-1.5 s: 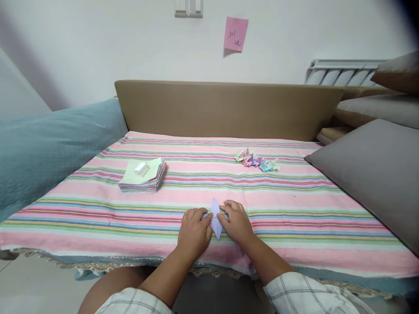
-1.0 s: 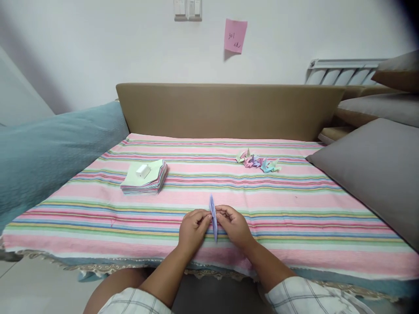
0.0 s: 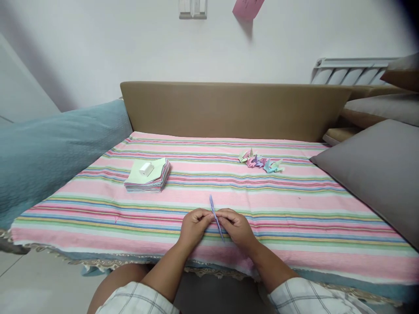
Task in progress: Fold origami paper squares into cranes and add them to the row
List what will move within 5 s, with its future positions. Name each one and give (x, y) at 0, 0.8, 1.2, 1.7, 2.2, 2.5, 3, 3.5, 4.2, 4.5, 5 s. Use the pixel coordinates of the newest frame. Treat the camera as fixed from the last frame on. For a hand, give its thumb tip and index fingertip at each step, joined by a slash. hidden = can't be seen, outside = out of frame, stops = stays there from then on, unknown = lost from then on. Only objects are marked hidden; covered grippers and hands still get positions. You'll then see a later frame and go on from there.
lavender origami paper crane: (215, 215) (214, 214) (213, 211) (215, 215) (218, 222) (219, 226) (220, 226) (218, 217) stops
left hand: (213, 215)/(214, 217) (211, 213)/(213, 215) (211, 211)/(213, 214) (213, 211)/(215, 215) (213, 216)/(208, 215) (215, 221)/(213, 225) (214, 236)/(219, 226) (218, 226)/(214, 229) (216, 222)/(213, 226) (216, 222)/(212, 226) (213, 221)/(211, 220)
right hand: (219, 218)/(214, 215) (218, 219)/(209, 212) (218, 220)/(210, 210) (219, 218)/(212, 211) (220, 218)/(216, 217) (222, 222)/(215, 221) (230, 230)/(222, 227) (224, 225)/(223, 226) (222, 219)/(223, 224) stops

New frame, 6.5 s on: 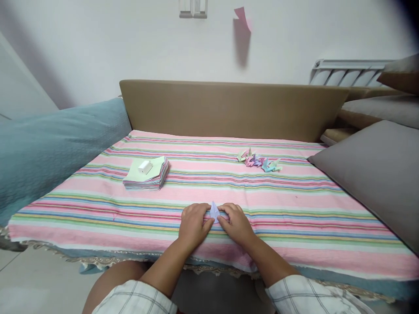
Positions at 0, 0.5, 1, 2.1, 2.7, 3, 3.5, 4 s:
left hand: (211, 219)/(212, 208) (218, 218)/(217, 212) (211, 210)/(208, 211) (214, 217)/(215, 212) stops

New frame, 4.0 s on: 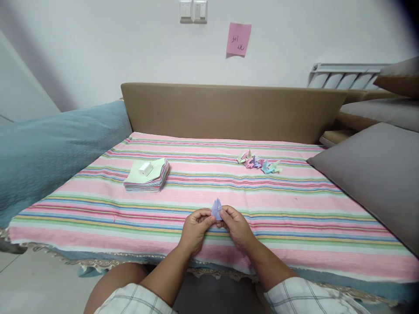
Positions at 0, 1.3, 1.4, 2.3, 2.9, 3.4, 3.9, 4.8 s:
lavender origami paper crane: (217, 211) (217, 214) (218, 214) (218, 215) (216, 215) (211, 216) (210, 223) (214, 218)
right hand: (221, 212)/(216, 213) (218, 215)/(217, 215) (217, 215)/(217, 215) (217, 216)/(217, 216) (215, 218)/(215, 217) (213, 221)/(216, 222) (209, 228)/(214, 228) (219, 214)/(217, 217)

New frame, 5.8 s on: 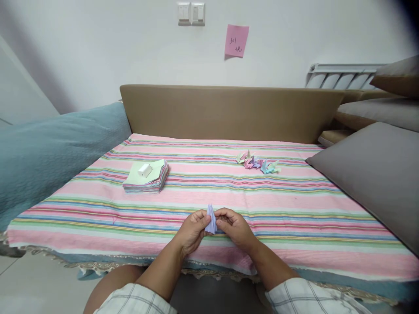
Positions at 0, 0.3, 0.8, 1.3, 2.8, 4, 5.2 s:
lavender origami paper crane: (211, 221) (213, 223) (215, 226) (216, 227) (214, 220) stops
left hand: (212, 217)/(211, 221) (214, 220)/(213, 224) (217, 222)/(213, 226) (218, 225)/(215, 230) (218, 222)/(217, 219) stops
right hand: (216, 222)/(213, 216) (217, 223)/(215, 215) (218, 221)/(220, 217) (219, 225)/(224, 221) (220, 222)/(218, 219) stops

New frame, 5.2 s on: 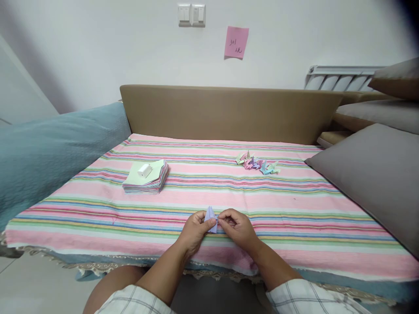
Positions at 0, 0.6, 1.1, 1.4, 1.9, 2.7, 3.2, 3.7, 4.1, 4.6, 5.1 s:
lavender origami paper crane: (211, 220) (209, 217) (209, 218) (207, 219) (207, 220) (215, 210) (218, 214) (217, 212) (217, 212) (220, 209) (214, 217)
left hand: (217, 221)/(214, 220) (215, 218)/(213, 218) (215, 219)/(213, 218) (212, 217)/(212, 217) (213, 217)/(211, 220) (215, 218)/(211, 213) (218, 221)/(213, 219) (216, 220)/(212, 218) (215, 218)/(205, 217) (215, 219)/(210, 219) (215, 220)/(210, 217)
right hand: (220, 220)/(219, 220) (213, 226)/(214, 217) (213, 223)/(214, 226) (213, 225)/(215, 229) (212, 227)/(214, 230) (218, 217)/(218, 220) (219, 216)/(217, 216) (217, 219)/(216, 217) (217, 220)/(217, 220) (218, 215)/(218, 212) (220, 218)/(214, 218)

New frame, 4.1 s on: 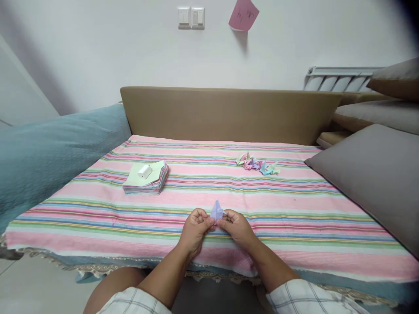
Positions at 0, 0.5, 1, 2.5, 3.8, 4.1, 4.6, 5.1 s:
left hand: (215, 218)/(205, 218) (215, 219)/(210, 220) (215, 221)/(210, 218) (216, 220)/(216, 217) (214, 215)/(211, 217) (214, 217)/(214, 215) (212, 214)/(212, 224) (214, 216)/(214, 225)

